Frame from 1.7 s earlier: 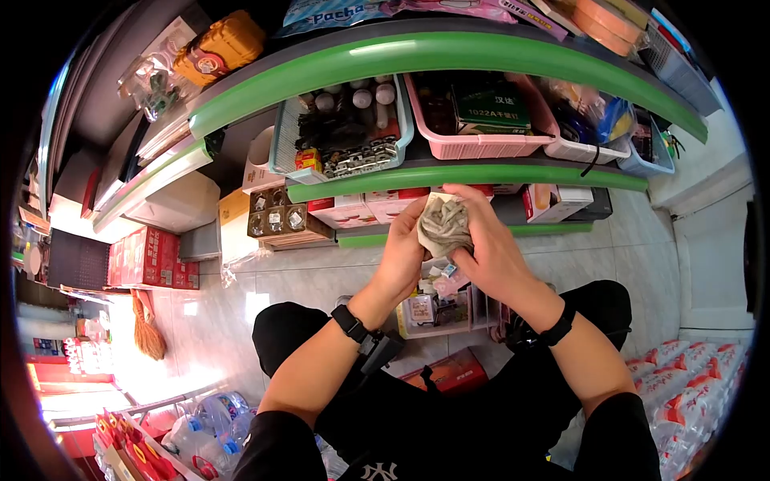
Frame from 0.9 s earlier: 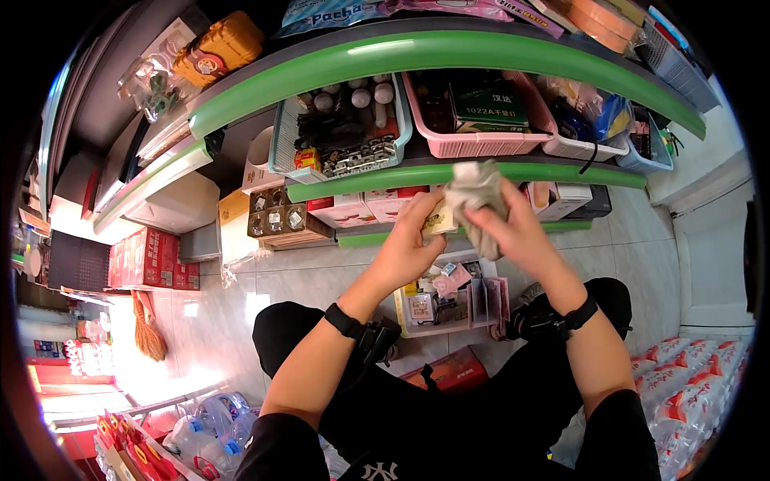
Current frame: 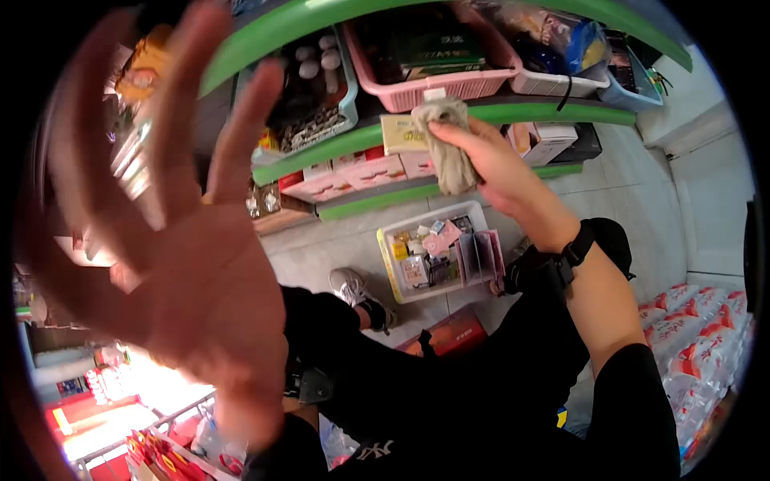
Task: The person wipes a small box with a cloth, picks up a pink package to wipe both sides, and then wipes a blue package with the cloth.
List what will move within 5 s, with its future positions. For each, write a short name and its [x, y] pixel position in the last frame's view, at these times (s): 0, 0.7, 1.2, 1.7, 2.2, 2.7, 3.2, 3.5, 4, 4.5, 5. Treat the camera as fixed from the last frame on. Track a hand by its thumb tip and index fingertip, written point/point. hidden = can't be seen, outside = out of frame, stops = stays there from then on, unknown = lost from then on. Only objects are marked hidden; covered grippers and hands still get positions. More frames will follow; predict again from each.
gray wiping cloth: [448, 144] [456, 153] [430, 166] [450, 147] [410, 173] [459, 138] [435, 149] [470, 123] [443, 141] [411, 183] [427, 147]
small cream-colored box: [404, 132] [426, 146] [389, 191] [387, 168] [378, 165] [388, 164] [394, 165] [385, 154] [399, 167] [374, 188] [410, 204]
left hand: [306, 213]/[234, 49] [228, 262]/[251, 63] [390, 171]/[399, 167] [378, 161]/[387, 151] [380, 161]/[390, 158] [373, 156]/[390, 151] [374, 159]/[394, 151] [360, 152]/[379, 141] [375, 164]/[398, 153] [338, 149]/[396, 134] [369, 154]/[436, 156]
right hand: [437, 125]/[426, 128] [444, 128]/[433, 130] [422, 175]/[408, 152] [443, 168]/[444, 123] [414, 194]/[403, 144] [446, 146]/[456, 111] [435, 171]/[443, 124] [458, 136]/[469, 96] [439, 163]/[443, 121] [420, 208]/[420, 163] [434, 164]/[443, 130]

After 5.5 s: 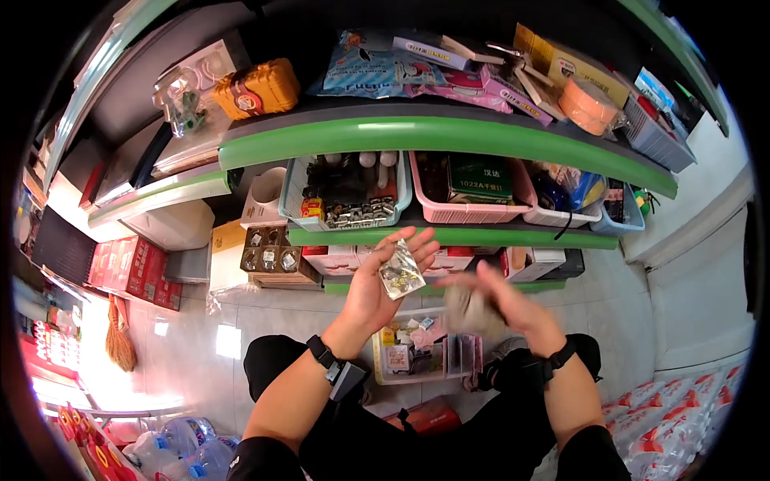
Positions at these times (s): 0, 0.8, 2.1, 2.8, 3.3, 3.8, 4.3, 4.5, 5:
gray wiping cloth: [472, 310] [502, 291] [448, 304] [501, 263] [516, 260] [507, 260] [509, 263] [510, 263] [492, 258]
small cream-colored box: [401, 269] [494, 199] hidden hidden hidden hidden hidden hidden hidden
pink sticker package: hidden hidden hidden hidden hidden hidden hidden [455, 344] [439, 331]
left hand: [393, 245]/[413, 229] [393, 249]/[419, 253] [433, 284]/[431, 300] [399, 332]/[395, 336] [423, 345]/[421, 341] [424, 359]/[420, 355] [457, 361]/[453, 362] [456, 348]/[448, 355] [425, 314]/[413, 323]
right hand: [477, 265]/[440, 285] [511, 231]/[501, 226] [439, 313]/[443, 299] [501, 282]/[510, 279] [518, 279]/[527, 271] [511, 276]/[520, 267] [510, 281]/[521, 271] [511, 283]/[523, 272] [492, 276]/[503, 264]

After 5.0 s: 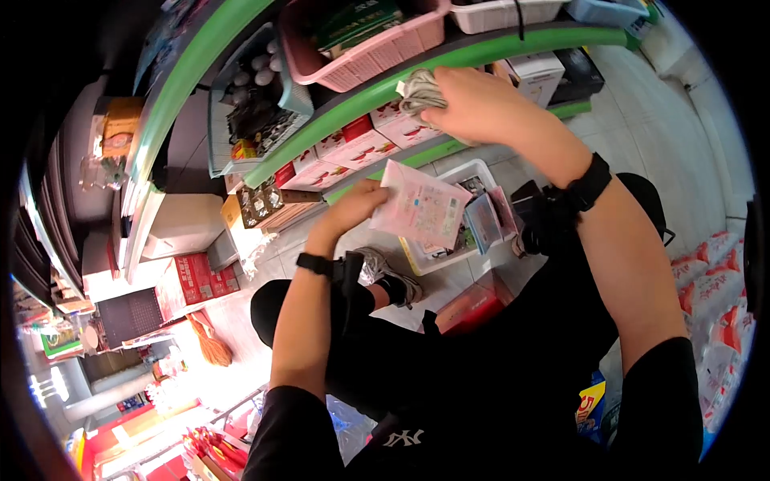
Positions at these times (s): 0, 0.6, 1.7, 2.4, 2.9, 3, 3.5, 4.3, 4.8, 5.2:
gray wiping cloth: [420, 93] [386, 134] [334, 296] [327, 161] [310, 211] [317, 204] [339, 124] [329, 186] [309, 232] [343, 92]
pink sticker package: [420, 204] [304, 157] [259, 180] [316, 168] [323, 157] [325, 158] [325, 166] [330, 169] [346, 151] [361, 187]
left hand: [390, 192]/[387, 206] [256, 178]/[275, 173] [217, 173]/[272, 126] [262, 161]/[313, 121] [271, 159]/[324, 124] [277, 162]/[314, 134] [279, 156]/[324, 126] [285, 151]/[335, 124] [295, 151]/[364, 128] [326, 157]/[398, 140]
right hand: [428, 114]/[446, 94] [375, 132]/[374, 104] [356, 293]/[320, 267] [341, 183]/[326, 140] [339, 228]/[318, 194] [342, 220]/[321, 184] [358, 146]/[353, 110] [338, 218]/[339, 174] [334, 247]/[312, 206] [357, 108]/[364, 79]

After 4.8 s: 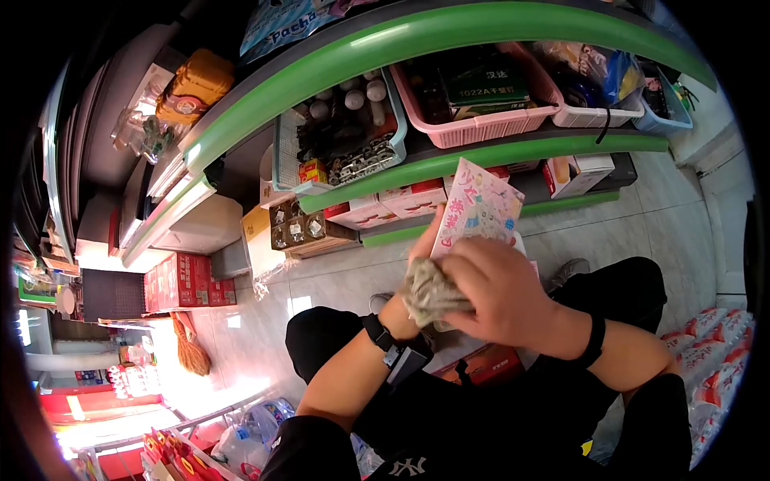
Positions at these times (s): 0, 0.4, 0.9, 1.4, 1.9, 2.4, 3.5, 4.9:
gray wiping cloth: [431, 292] [494, 167] [475, 207] [540, 141] [493, 169] [497, 165] [493, 177] [442, 269]
pink sticker package: [478, 222] [486, 260] [490, 277] [470, 233] [474, 243] [462, 243] [444, 241] [449, 237]
left hand: [429, 206]/[492, 204] [465, 225]/[521, 225] [481, 269]/[495, 237] [463, 240]/[464, 203] [461, 244]/[466, 217] [433, 210]/[456, 203] [409, 205]/[440, 202] [399, 194]/[433, 192]
right hand: [447, 310]/[448, 270] [501, 187]/[519, 165] [479, 225]/[496, 188] [532, 149]/[544, 123] [494, 191]/[513, 163] [516, 185]/[517, 153] [500, 198]/[507, 173] [460, 290]/[454, 255]

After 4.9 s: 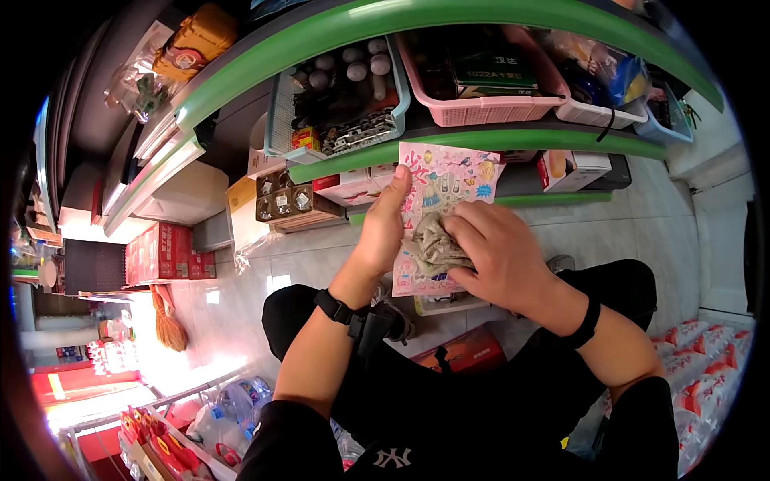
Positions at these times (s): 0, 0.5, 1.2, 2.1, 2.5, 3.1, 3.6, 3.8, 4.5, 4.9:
gray wiping cloth: [438, 245] [448, 252] [492, 184] [476, 187] [527, 140] [484, 173] [506, 173] [507, 173] [454, 252] [503, 184]
pink sticker package: [445, 214] [422, 199] [397, 163] [388, 152] [386, 156] [390, 159] [408, 163] [409, 163] [401, 168] [394, 186]
left hand: [398, 165]/[432, 167] [366, 150]/[407, 144] [425, 200]/[439, 165] [397, 171]/[421, 148] [395, 169]/[416, 149] [403, 173]/[438, 156] [443, 206]/[426, 159] [450, 218]/[432, 164] [372, 168]/[403, 134] [323, 169]/[416, 137]
right hand: [454, 268]/[452, 231] [460, 270]/[457, 227] [487, 181]/[483, 163] [478, 206]/[491, 173] [518, 155]/[537, 124] [483, 194]/[501, 164] [507, 151]/[486, 146] [491, 177]/[477, 157] [456, 277]/[460, 214] [488, 212]/[498, 156]

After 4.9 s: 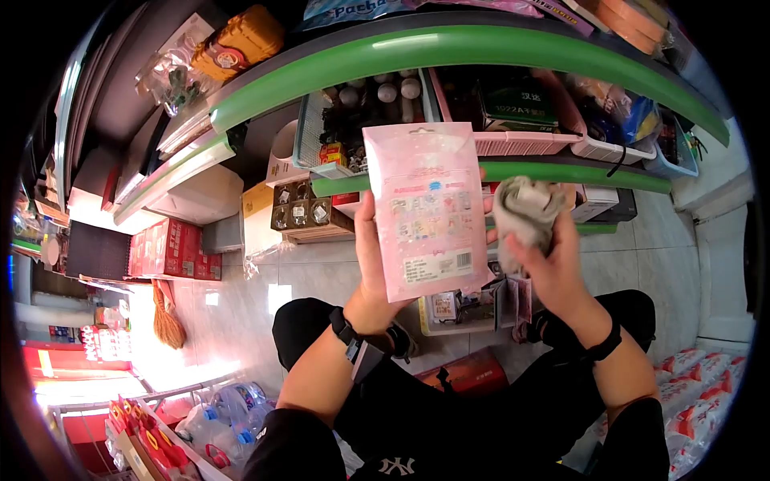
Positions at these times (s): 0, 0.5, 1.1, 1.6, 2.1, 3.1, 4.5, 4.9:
gray wiping cloth: [526, 216] [435, 305] [513, 195] [439, 304] [523, 191] [496, 242] [508, 245] [575, 170]
pink sticker package: [427, 210] [467, 216] [497, 248] [472, 219] [477, 232] [436, 205] [473, 228] [481, 242]
left hand: [360, 187]/[451, 167] [421, 194]/[490, 190] [458, 216]/[515, 226] [413, 191]/[494, 194] [445, 219]/[483, 212] [387, 177]/[461, 170] [445, 243]/[477, 218] [452, 256]/[484, 231]
right hand: [512, 241]/[522, 190] [454, 308]/[448, 283] [517, 220]/[530, 185] [455, 312]/[451, 283] [531, 210]/[545, 181] [486, 269]/[501, 229] [520, 262]/[528, 232] [571, 187]/[587, 167]

